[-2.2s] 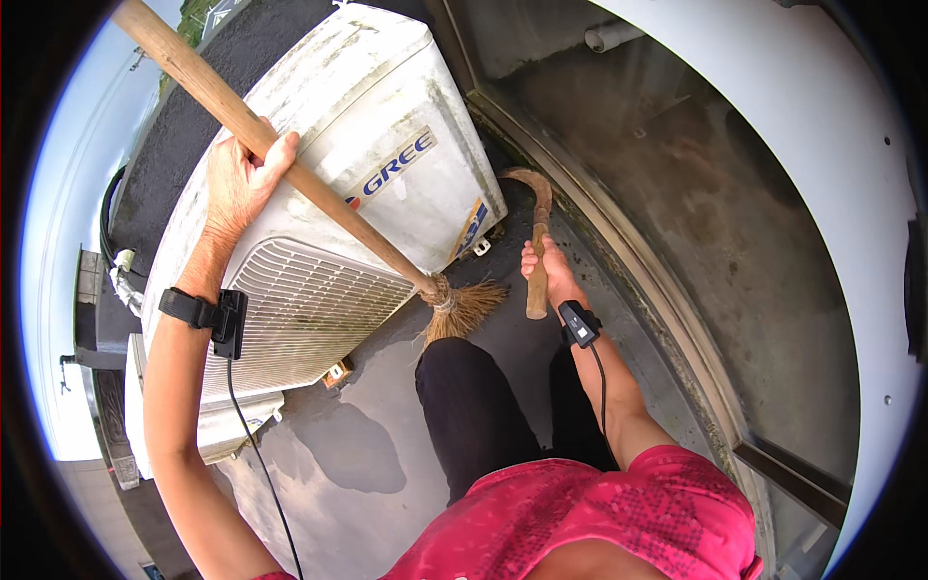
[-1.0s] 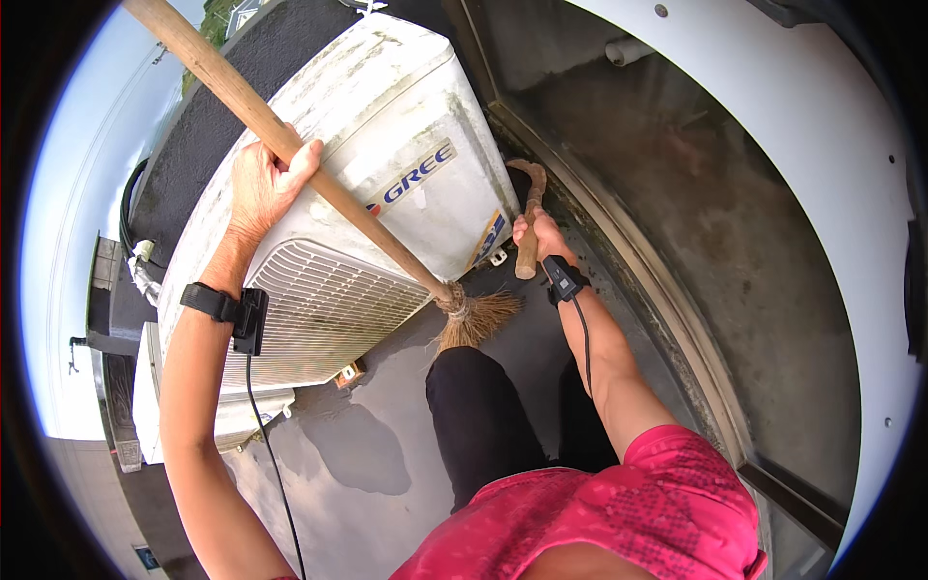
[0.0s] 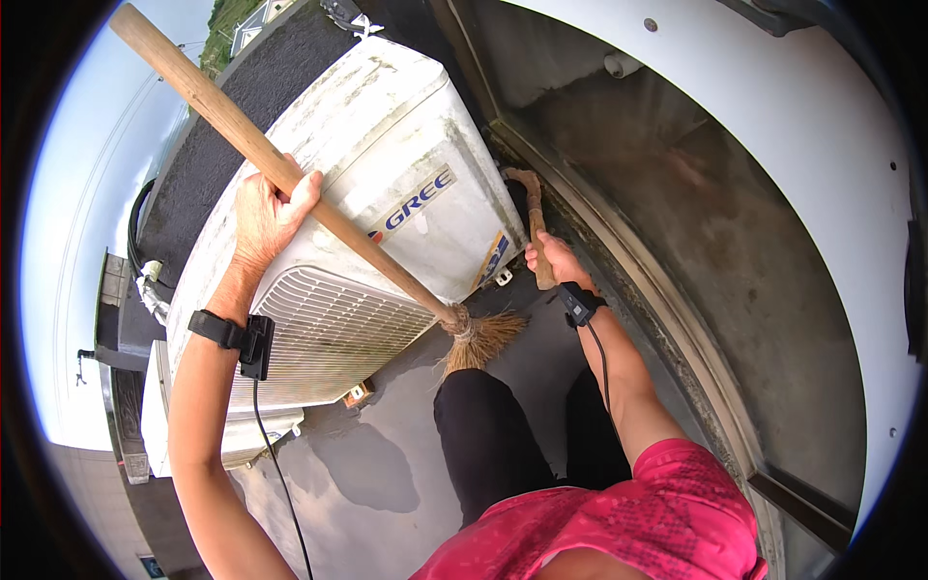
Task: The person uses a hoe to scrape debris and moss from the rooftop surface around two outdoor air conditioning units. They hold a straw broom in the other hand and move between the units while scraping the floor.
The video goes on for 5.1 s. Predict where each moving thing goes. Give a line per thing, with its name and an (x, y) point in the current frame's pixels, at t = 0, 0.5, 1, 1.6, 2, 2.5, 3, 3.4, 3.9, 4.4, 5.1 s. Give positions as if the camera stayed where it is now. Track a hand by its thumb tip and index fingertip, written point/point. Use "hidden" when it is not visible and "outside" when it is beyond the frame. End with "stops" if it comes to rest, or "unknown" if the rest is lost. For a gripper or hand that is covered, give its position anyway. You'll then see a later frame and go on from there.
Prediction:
hooked sickle-like hoe with wooden handle: (536, 222) (528, 201) (572, 269) (576, 282) (574, 269) (551, 237) (555, 241) (575, 262) (584, 279) (566, 266) (550, 244)
right hand: (540, 228)/(534, 237) (535, 209)/(529, 215) (574, 288)/(570, 292) (568, 317)/(589, 293) (574, 303)/(578, 285) (562, 250)/(547, 255) (565, 255)/(551, 259) (584, 272)/(568, 276) (587, 286)/(576, 290) (566, 273)/(561, 275) (549, 254)/(549, 248)

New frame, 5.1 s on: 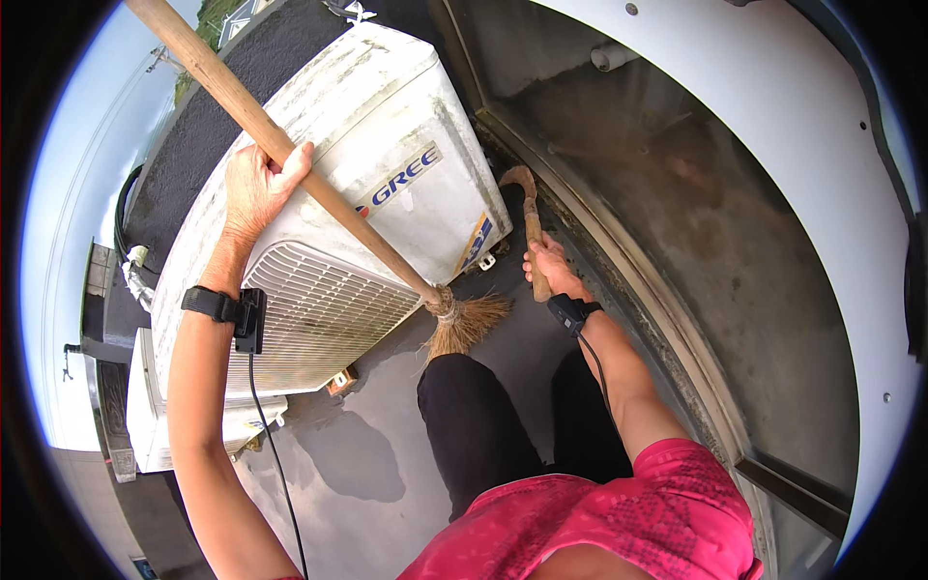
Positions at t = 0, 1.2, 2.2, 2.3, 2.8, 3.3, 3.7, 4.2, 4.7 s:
straw broom with wooden handle: (345, 216) (342, 214) (367, 243) (372, 248) (383, 262) (384, 258) (388, 266) (394, 272) (388, 264)
hooked sickle-like hoe with wooden handle: (534, 229) (542, 221) (556, 261) (556, 266) (613, 319) (601, 297) (624, 326) (632, 330) (622, 305)
left hand: (305, 150)/(284, 159) (304, 151)/(283, 164) (314, 137)/(295, 127) (312, 136)/(297, 127) stops
right hand: (532, 239)/(532, 233) (539, 242)/(550, 220) (555, 294)/(567, 273) (553, 297)/(558, 295) (610, 352)/(609, 363) (599, 329)/(599, 339) (631, 367)/(645, 364) (651, 377)/(670, 368) (646, 341)/(665, 333)

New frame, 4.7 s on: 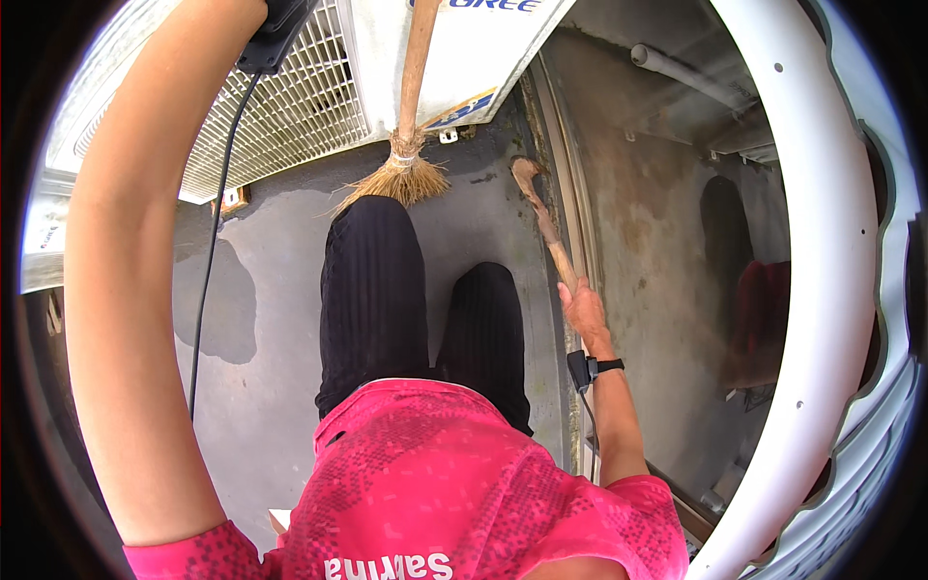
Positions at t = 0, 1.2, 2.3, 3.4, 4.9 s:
straw broom with wooden handle: (415, 65) (417, 55) (421, 39) (418, 53) (416, 76)
hooked sickle-like hoe with wooden handle: (554, 242) (551, 188) (552, 235) (526, 225) (544, 243)
right hand: (562, 284)/(579, 286) (555, 229)/(570, 237) (541, 275)/(533, 291) (508, 249)/(500, 263) (544, 273)/(534, 287)

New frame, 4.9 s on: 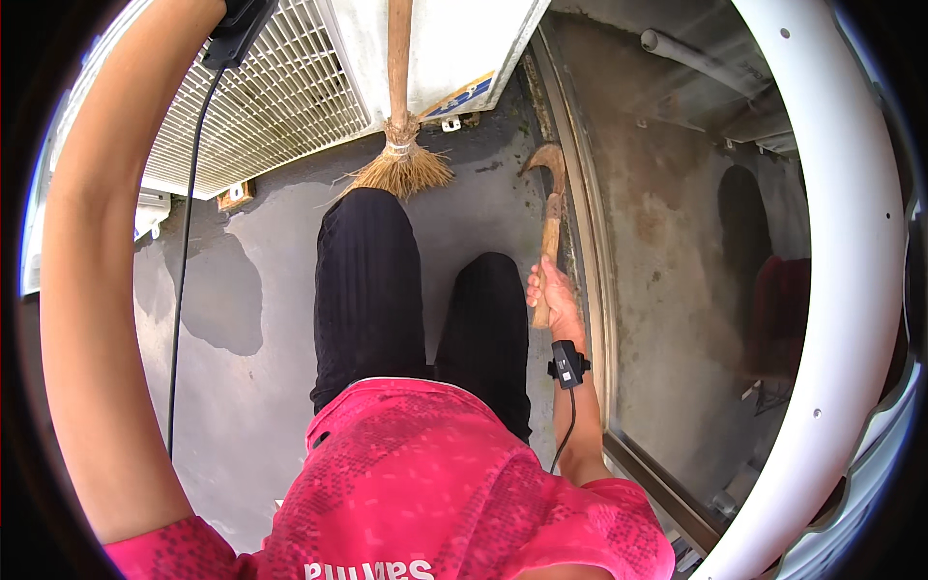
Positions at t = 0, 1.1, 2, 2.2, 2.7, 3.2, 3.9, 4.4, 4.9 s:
straw broom with wooden handle: (399, 61) (399, 44) outside (402, 0) (393, 9) outside stops
hooked sickle-like hoe with wooden handle: (551, 232) (553, 234) (528, 176) (518, 155) (496, 178) (498, 149) (502, 135) (509, 136) (526, 120)
right hand: (551, 263)/(540, 278) (544, 262)/(536, 276) (511, 193)/(506, 209) (501, 179)/(499, 193) (473, 204)/(474, 215) (477, 172)/(482, 186) (485, 159)/(487, 173) (497, 168)/(510, 178) (514, 138)/(513, 155)

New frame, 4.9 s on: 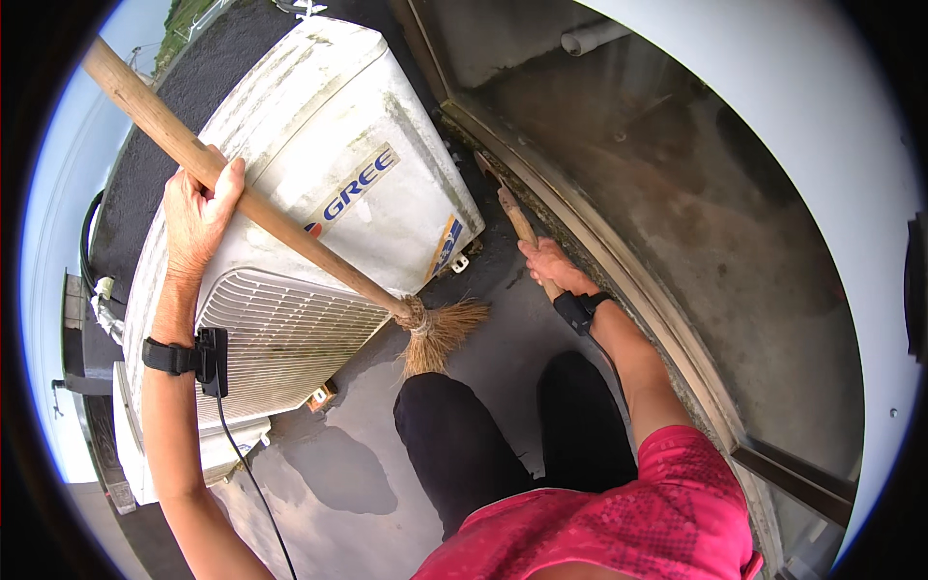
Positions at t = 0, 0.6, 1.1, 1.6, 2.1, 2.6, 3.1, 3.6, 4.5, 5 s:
straw broom with wooden handle: (290, 235) (280, 233) (281, 233) (279, 231) (281, 232) (292, 236) (287, 236) (286, 234) (290, 233) (324, 253)
hooked sickle-like hoe with wooden handle: (518, 219) (471, 159) (478, 140) (479, 144) (505, 169) (582, 278) (559, 293) (540, 292) (513, 215) (579, 340)
left hand: (238, 165)/(225, 178) (238, 176)/(220, 192) (240, 178)/(221, 197) (242, 175)/(222, 198) (239, 176)/(221, 195) (237, 164)/(226, 176) (233, 168)/(223, 181) (234, 168)/(221, 181) (240, 166)/(223, 181) (244, 150)/(225, 144)
right hand: (517, 243)/(527, 256) (475, 177)/(489, 196) (488, 157)/(504, 161) (490, 161)/(504, 175) (516, 190)/(533, 202) (596, 301)/(609, 306) (566, 310)/(560, 325) (537, 314)/(537, 329) (532, 246)/(537, 217) (612, 373)/(606, 337)

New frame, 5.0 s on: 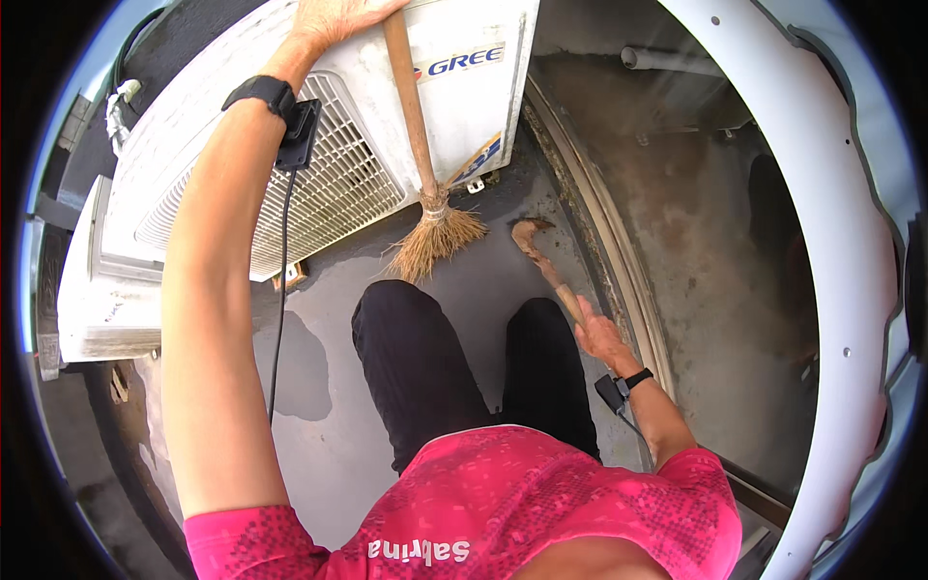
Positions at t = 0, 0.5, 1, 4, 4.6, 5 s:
straw broom with wooden handle: (410, 99) (265, 303) (216, 439) hidden (266, 475) (254, 478)
hooked sickle-like hoe with wooden handle: (560, 287) (534, 288) (459, 228) (487, 250) (472, 234) (383, 241)
left hand: outside (163, 250)/(189, 277) (126, 450)/(152, 467) unknown
right hand: (581, 326)/(584, 292) (570, 322)/(564, 287) (486, 256)/(482, 227) (517, 272)/(522, 258) (507, 259)/(511, 245) (417, 255)/(417, 241)

